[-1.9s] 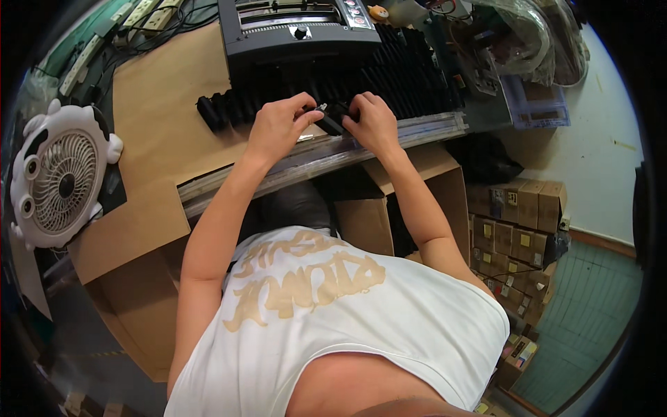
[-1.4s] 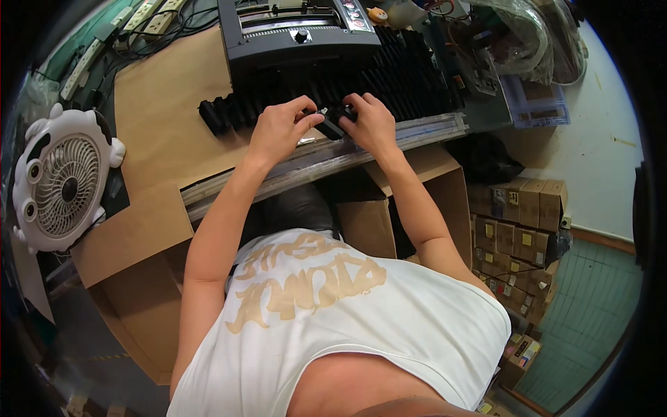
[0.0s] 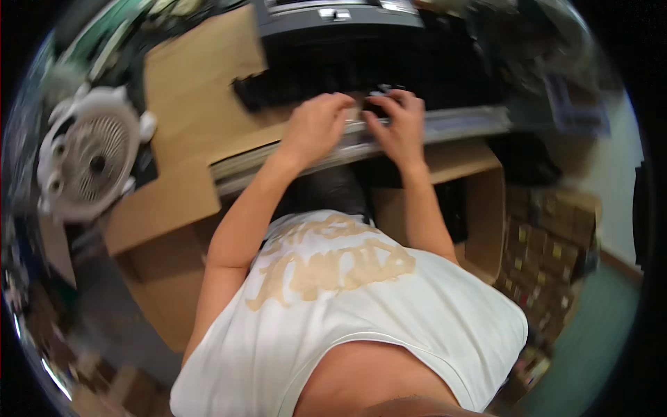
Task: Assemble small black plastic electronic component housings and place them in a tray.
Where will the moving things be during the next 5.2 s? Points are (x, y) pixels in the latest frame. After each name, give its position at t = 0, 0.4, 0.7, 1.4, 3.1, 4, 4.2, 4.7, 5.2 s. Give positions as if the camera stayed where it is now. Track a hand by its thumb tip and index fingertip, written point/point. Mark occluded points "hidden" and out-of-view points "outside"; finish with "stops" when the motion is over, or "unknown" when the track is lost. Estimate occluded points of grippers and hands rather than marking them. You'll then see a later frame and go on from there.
brown cardboard divider sheet: (167, 287) (167, 287) (176, 273) (168, 281) hidden hidden hidden hidden hidden
left hand: (347, 113)/(350, 105) (221, 236)/(221, 230) (198, 277)/(181, 278) (212, 278)/(200, 270) (80, 152)/(79, 151) (216, 260)/(194, 251) (216, 256)/(195, 242) (216, 250)/(196, 233) (220, 243)/(202, 224)
right hand: (376, 113)/(377, 98) (378, 91)/(379, 83) (388, 84)/(392, 79) (400, 81)/(403, 82) (393, 81)/(394, 82) (410, 77)/(409, 76) stops

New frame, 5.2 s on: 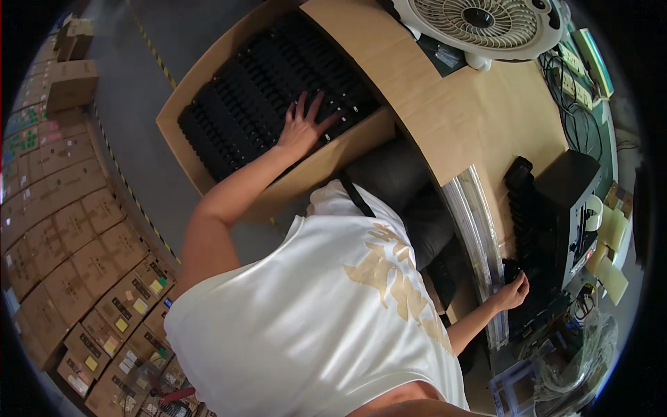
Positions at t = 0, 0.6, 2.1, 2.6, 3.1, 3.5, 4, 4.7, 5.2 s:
bunch of black plastic housings: hidden hidden (322, 85) (507, 123) (518, 81) (546, 97) stops
left hand: (321, 137)/(339, 112) (359, 105)/(359, 76) (334, 95)/(341, 78) (516, 136)/(532, 121) (537, 99)/(537, 77) (285, 41)/(279, 32) (332, 72)/(312, 41) (336, 65)/(337, 40) (328, 82)/(337, 55)

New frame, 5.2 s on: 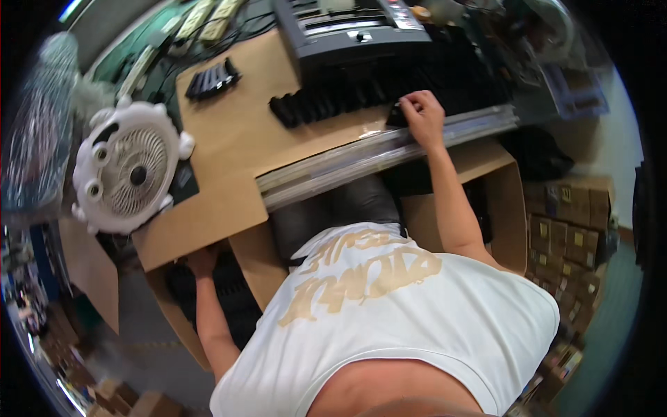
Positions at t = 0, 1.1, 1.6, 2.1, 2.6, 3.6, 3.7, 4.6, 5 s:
bunch of black plastic housings: hidden (166, 315) (235, 49) (245, 67) (247, 61) stops
bunch of black plastic housings: hidden hidden hidden hidden hidden hidden hidden (232, 112) (238, 77)
left hand: (218, 245)/(199, 232) (158, 335)/(150, 307) (262, 61)/(228, 39) (247, 89)/(234, 60) (185, 296)/(177, 302) (181, 248)/(172, 242) (178, 250)/(168, 244) (228, 124)/(233, 103) (235, 88)/(248, 76)

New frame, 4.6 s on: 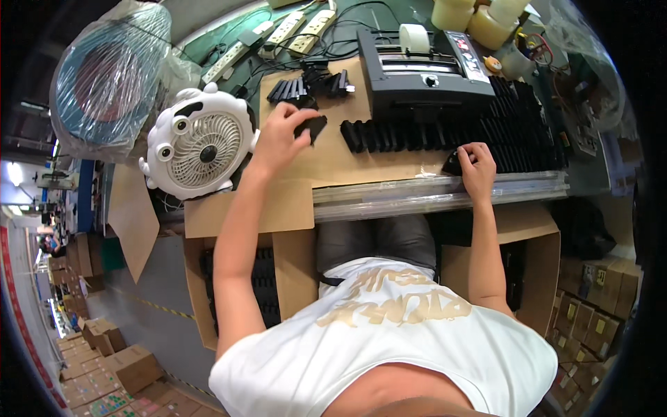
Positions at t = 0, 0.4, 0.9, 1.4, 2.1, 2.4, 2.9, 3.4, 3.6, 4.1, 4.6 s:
bunch of black plastic housings: (308, 123) (322, 92) (312, 98) (318, 101) (327, 105) stops
small black plastic housing: hidden hidden hidden (295, 121) (402, 167) (401, 164) (404, 157) (401, 161) (402, 164) (400, 167) (398, 170)
clear protective film piece: hidden hidden hidden hidden hidden hidden (464, 110) (428, 122) (409, 156) (406, 168) (406, 167)
left hand: (303, 132)/(311, 115) (315, 102)/(330, 94) (313, 109)/(310, 97) (296, 131)/(290, 131) (400, 165)/(403, 165) (403, 164)/(401, 161) (404, 155)/(406, 158) (402, 147)/(407, 157) (400, 143)/(409, 165) unknown
right hand: (461, 150)/(462, 151) (462, 150)/(463, 152) (461, 150)/(463, 152) (463, 151)/(465, 153) (471, 138)/(478, 124) (476, 92)/(486, 81) (469, 108)/(467, 112) (437, 124)/(436, 128) (421, 158)/(423, 161) (417, 171)/(420, 174) (416, 173)/(420, 176)

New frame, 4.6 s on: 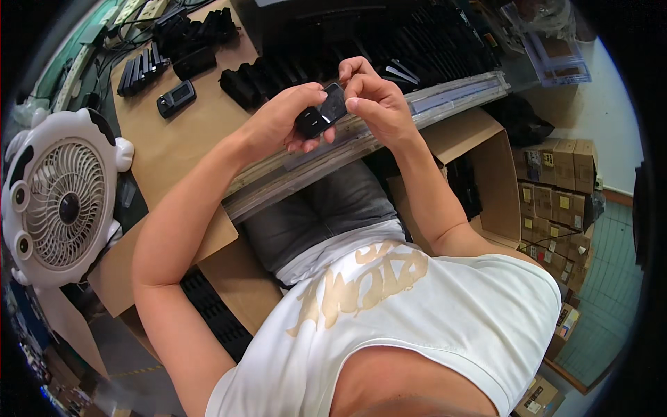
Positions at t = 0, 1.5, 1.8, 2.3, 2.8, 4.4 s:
small black plastic housing: (321, 111) (322, 110) (323, 107) (366, 79) (370, 85) (369, 87)
left hand: (319, 82)/(332, 111) (317, 97)/(333, 104) (316, 78)/(328, 105) (317, 71)/(334, 102) (326, 85)/(334, 107) (336, 104)/(335, 114)
right hand: (348, 106)/(354, 109) (327, 97)/(327, 80) (333, 90)/(331, 71) (374, 85)/(377, 73) (375, 83)/(383, 80) (380, 88)/(385, 79)

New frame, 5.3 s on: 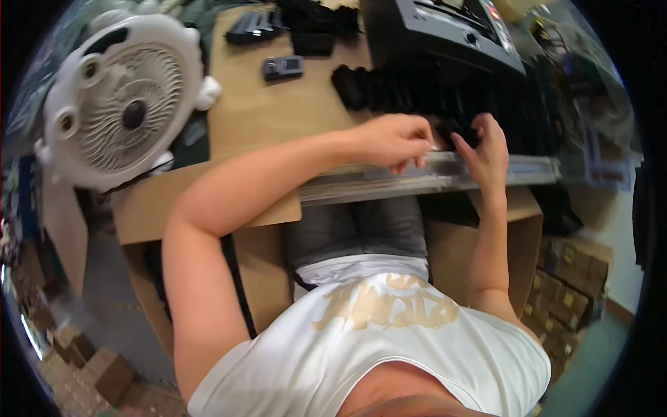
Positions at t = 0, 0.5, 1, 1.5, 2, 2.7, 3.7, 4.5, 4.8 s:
small black plastic housing: (282, 69) (275, 73) (345, 88) (412, 130) (411, 129) (413, 132) (424, 131) (408, 138) (413, 137)
clear protective film piece: hidden hidden hidden (449, 66) (420, 121) (415, 125) hidden hidden hidden
left hand: (429, 148)/(424, 152) (263, 84)/(262, 59) (338, 116)/(334, 94) (411, 122)/(412, 125) (409, 110)/(415, 131) (410, 124)/(416, 133) (423, 137)/(419, 142) (408, 119)/(407, 137) (410, 109)/(412, 142)
right hand: (458, 134)/(473, 126) (480, 113)/(488, 107) (493, 52)/(498, 45) (463, 69)/(456, 76) (440, 120)/(438, 126) (427, 123)/(427, 127) (418, 126)/(421, 103) (410, 127)/(416, 112) (432, 133)/(430, 116)

